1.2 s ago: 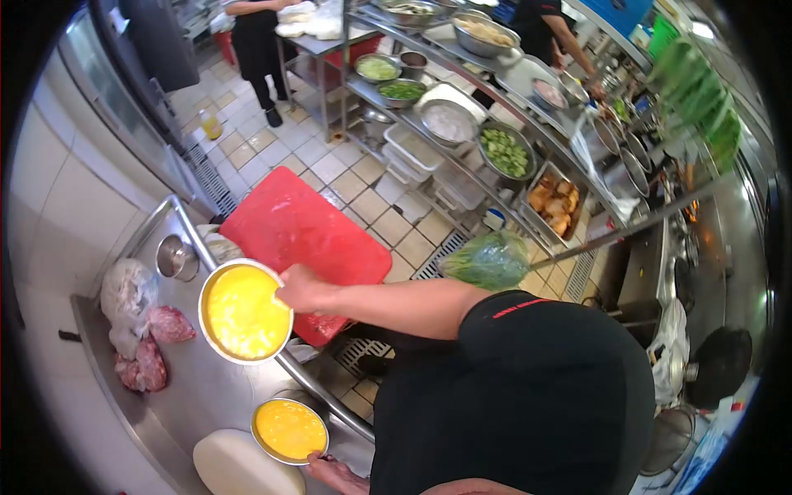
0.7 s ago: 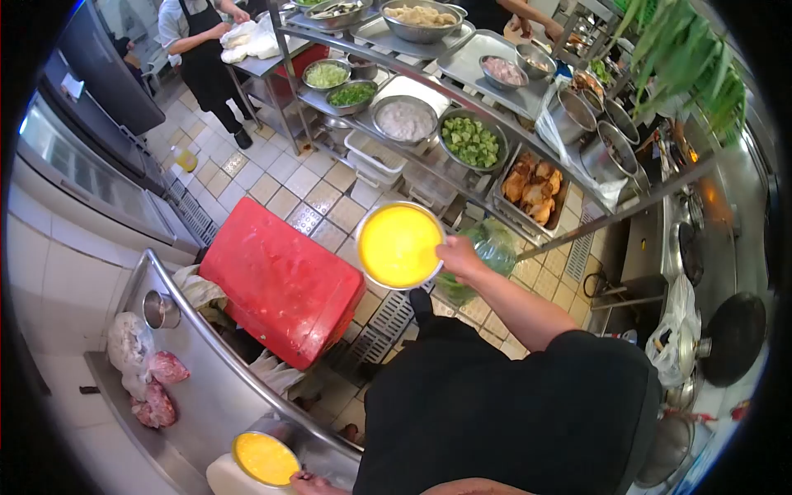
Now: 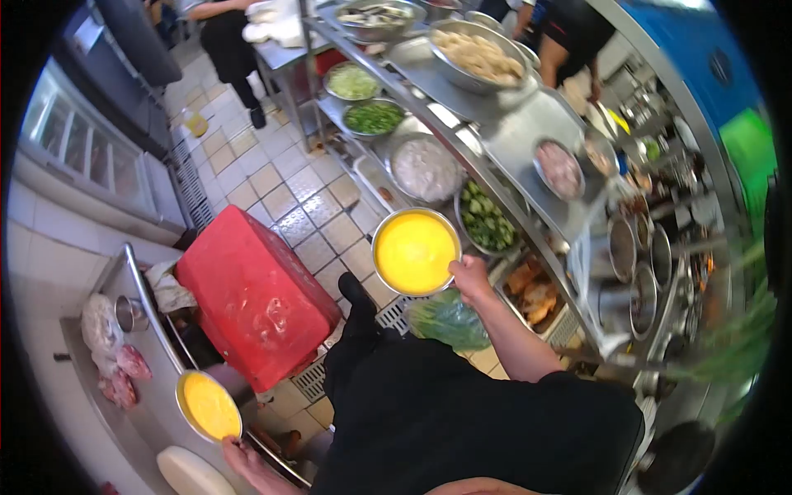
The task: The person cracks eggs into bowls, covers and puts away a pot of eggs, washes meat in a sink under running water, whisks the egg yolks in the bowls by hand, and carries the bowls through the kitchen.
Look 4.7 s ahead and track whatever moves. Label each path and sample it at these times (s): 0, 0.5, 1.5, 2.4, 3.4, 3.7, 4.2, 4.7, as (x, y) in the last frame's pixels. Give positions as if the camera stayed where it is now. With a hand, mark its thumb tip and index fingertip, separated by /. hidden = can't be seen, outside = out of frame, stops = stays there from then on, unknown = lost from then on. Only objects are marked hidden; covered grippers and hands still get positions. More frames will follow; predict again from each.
metal bowl of beaten eggs: (416, 251) (334, 145) (211, 63) (180, 44) (205, 19) (219, 5) outside outside
metal bowl of beaten eggs: (209, 406) (208, 286) (145, 157) (131, 92) (154, 50) (164, 32) (191, 9) outside
left hand: (231, 434)/(231, 436) (214, 314)/(210, 312) (145, 168)/(144, 169) (127, 99)/(126, 98) (146, 54)/(146, 54) (156, 37)/(156, 36) (181, 13)/(181, 13) outside
right hand: (451, 261)/(451, 268) (361, 147)/(357, 147) (225, 54)/(225, 56) (188, 39)/(188, 40) (206, 22)/(206, 22) (218, 8)/(219, 9) outside outside

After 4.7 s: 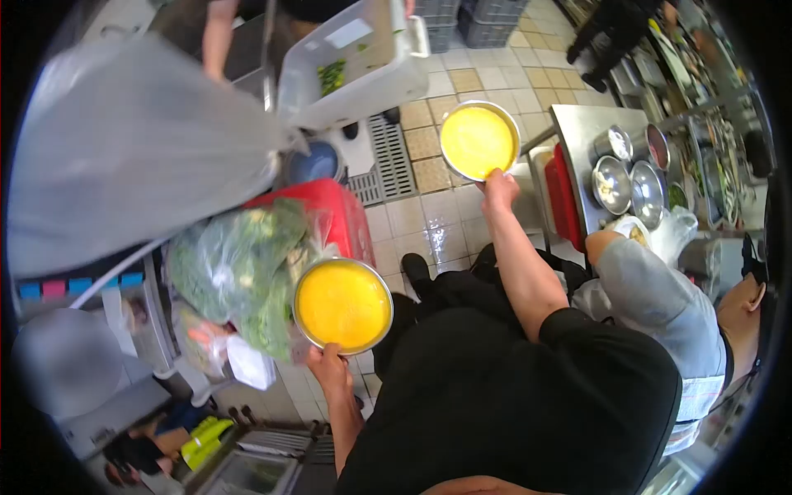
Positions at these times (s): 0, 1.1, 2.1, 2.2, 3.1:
metal bowl of beaten eggs: (479, 141) (574, 47) (620, 29) (619, 27) outside
metal bowl of beaten eggs: (343, 306) (508, 39) outside outside outside
left hand: (335, 340)/(330, 334) (487, 37)/(488, 36) outside outside outside
right hand: (493, 166)/(492, 163) (585, 63)/(582, 62) (627, 37)/(626, 36) (626, 35)/(625, 34) outside

